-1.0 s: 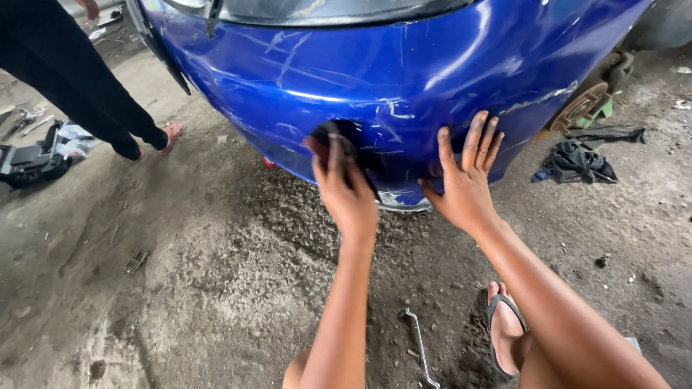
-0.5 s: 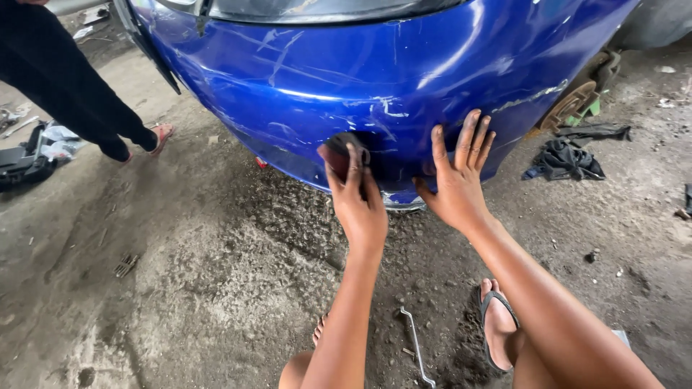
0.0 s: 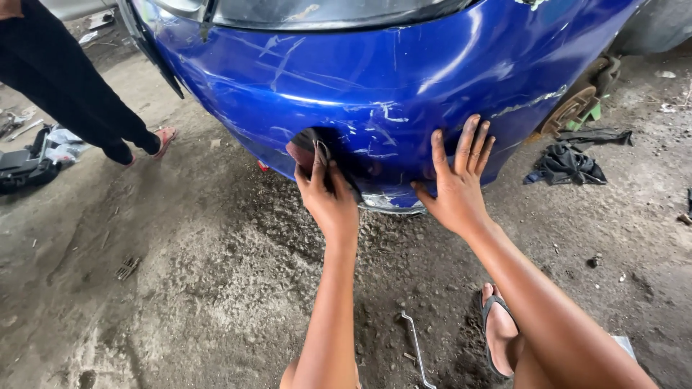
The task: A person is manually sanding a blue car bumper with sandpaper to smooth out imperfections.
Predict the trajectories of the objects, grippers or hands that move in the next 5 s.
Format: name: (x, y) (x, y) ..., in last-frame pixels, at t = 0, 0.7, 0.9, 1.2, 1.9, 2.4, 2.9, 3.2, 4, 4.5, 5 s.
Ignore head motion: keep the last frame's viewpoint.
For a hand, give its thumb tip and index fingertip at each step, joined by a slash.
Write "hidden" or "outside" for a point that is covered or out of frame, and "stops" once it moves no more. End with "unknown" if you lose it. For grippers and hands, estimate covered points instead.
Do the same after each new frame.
dark reddish folded sandpaper: (309, 150) (321, 146) (330, 144) (342, 153) (340, 160) (368, 193) (366, 201) (375, 204) (346, 187) (332, 149) (322, 144)
left hand: (330, 165)/(315, 144) (344, 162)/(326, 136) (354, 164)/(336, 137) (364, 167)/(350, 142) (364, 172)/(348, 148) (393, 197)/(380, 185) (382, 194)/(378, 191) (382, 195)/(378, 188) (363, 194)/(360, 183) (355, 164)/(338, 140) (348, 160)/(328, 135)

